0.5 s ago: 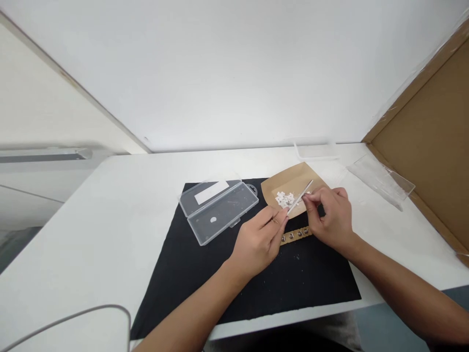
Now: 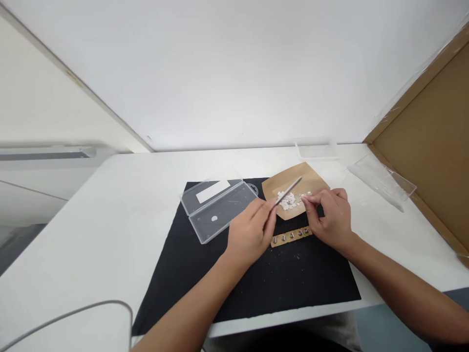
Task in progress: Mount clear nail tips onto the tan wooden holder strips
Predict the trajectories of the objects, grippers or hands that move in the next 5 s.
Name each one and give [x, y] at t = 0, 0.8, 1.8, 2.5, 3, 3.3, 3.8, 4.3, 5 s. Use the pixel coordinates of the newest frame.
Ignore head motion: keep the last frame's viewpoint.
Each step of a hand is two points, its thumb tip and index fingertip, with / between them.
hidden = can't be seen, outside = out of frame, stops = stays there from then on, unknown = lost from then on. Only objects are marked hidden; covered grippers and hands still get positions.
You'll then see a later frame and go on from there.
black nail file: [287, 193] [230, 190] stops
clear nail tip: [303, 198] [310, 193] [331, 184] [331, 184] [316, 219] [314, 225] stops
clear plastic adhesive tab sheet: hidden hidden hidden hidden hidden hidden [364, 174] [368, 172] [403, 237]
left hand: [274, 210]/[280, 201] [228, 199]/[227, 190] [227, 203]/[226, 193] [235, 198]/[230, 191] [237, 198]/[236, 194] [239, 197]/[237, 195] [236, 197]/[244, 185] [250, 204]/[240, 183] [253, 207]/[245, 187]
right hand: [307, 198]/[310, 205] [313, 194]/[318, 198] [338, 187]/[335, 188] [335, 186]/[334, 187] [323, 225]/[321, 220] [341, 193]/[338, 194] [386, 176]/[378, 171] [378, 176]/[393, 165] [399, 238]/[401, 232]

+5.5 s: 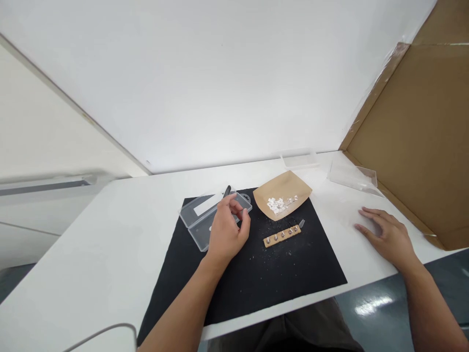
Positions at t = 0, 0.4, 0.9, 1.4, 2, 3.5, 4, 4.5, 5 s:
clear plastic adhesive tab sheet: [359, 219] [355, 215] [350, 212] [351, 193] [270, 216] [278, 215] stops
left hand: [245, 210]/[237, 196] [245, 211]/[236, 196] [245, 212]/[239, 197] [245, 213]/[247, 203] [255, 214]/[249, 203] [259, 218]/[262, 214] [260, 218]/[265, 215] [261, 218]/[264, 215] [256, 214]/[260, 214]
right hand: [359, 224]/[359, 212] [353, 218]/[358, 215] [359, 218]/[362, 213] [359, 205]/[366, 204] [286, 224]/[298, 226] [295, 210]/[306, 213] stops

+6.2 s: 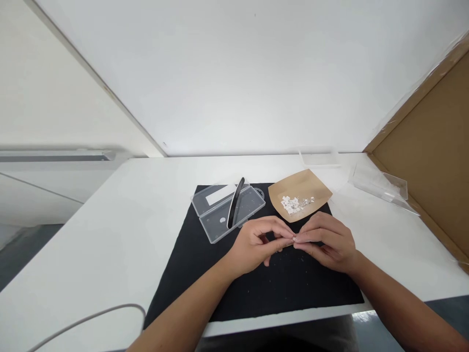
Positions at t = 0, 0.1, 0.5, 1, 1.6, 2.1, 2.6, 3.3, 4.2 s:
small white adhesive tab: [295, 239] [294, 239] [295, 240] [281, 240] stops
left hand: [293, 241]/[295, 240] [294, 242]/[296, 240] [295, 244]/[296, 243] [285, 245]/[283, 240] [286, 246]/[284, 246] [286, 246]/[283, 247] [287, 247]/[283, 247] [287, 247]/[284, 248] [282, 246]/[282, 247]
right hand: [296, 244]/[295, 240] [297, 245]/[296, 241] [299, 242]/[298, 242] [293, 237]/[293, 240] [289, 239]/[289, 241] [289, 238]/[286, 240] [289, 239]/[286, 241] stops

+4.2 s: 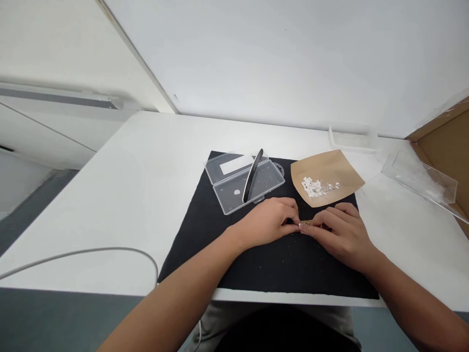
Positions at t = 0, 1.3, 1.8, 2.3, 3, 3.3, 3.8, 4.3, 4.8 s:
clear plastic adhesive tab sheet: hidden [423, 179] [389, 186] [377, 192] [372, 193] [370, 193] [368, 193] [365, 191] [361, 191]
right hand: [312, 225]/[303, 226] [432, 176]/[427, 180] [400, 186]/[397, 184] [377, 203]/[386, 199] [386, 188]/[388, 194] [386, 188]/[383, 190] [389, 195]/[377, 190] [376, 188]/[375, 182] [375, 181]/[371, 185]

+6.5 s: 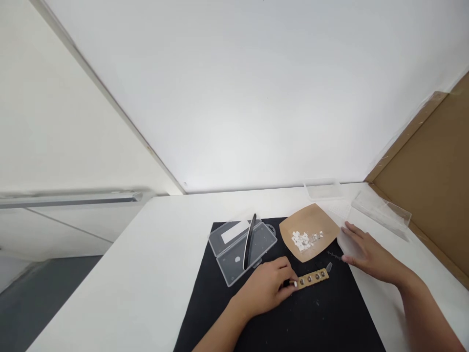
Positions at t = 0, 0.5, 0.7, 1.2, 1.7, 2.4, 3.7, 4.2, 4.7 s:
clear plastic adhesive tab sheet: [344, 243] [348, 250] [355, 249] [305, 258] [307, 249] [311, 251] [374, 240] [369, 249] [369, 249]
small white adhesive tab: hidden hidden hidden hidden [291, 262] [295, 260] [294, 258] [300, 270] [302, 270]
left hand: [293, 288]/[297, 284] [294, 286]/[297, 284] [294, 287]/[298, 282] [286, 266]/[285, 249] [292, 266]/[293, 260] [292, 268]/[297, 262] [286, 264]/[296, 261] [294, 274]/[302, 275] [295, 275]/[303, 276]
right hand: [344, 255]/[342, 227] [356, 261]/[349, 258] [369, 255]/[366, 251] [312, 251]/[313, 236] [302, 260]/[306, 248] [301, 261]/[306, 250] [379, 231]/[383, 224] [389, 243]/[392, 236] [315, 280]/[312, 279]

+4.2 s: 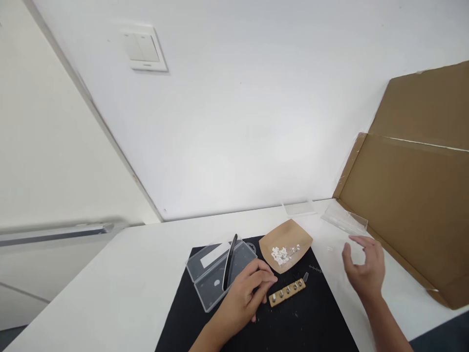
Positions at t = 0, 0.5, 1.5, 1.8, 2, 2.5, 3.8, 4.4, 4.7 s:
small white adhesive tab: [276, 279] [278, 279] [277, 286] [279, 285] [281, 282] [285, 281] [286, 296] stops
left hand: [271, 282]/[278, 284] [271, 283]/[280, 285] [278, 289]/[275, 295] [279, 286]/[275, 292] [277, 286]/[271, 283] [284, 310]/[280, 292] [286, 296]/[284, 304] stops
right hand: [348, 244]/[350, 238] [288, 284]/[285, 282] [278, 286]/[280, 290] [283, 283]/[283, 291] [285, 278]/[284, 287] [292, 276]/[293, 287] [289, 290]/[290, 298] stops

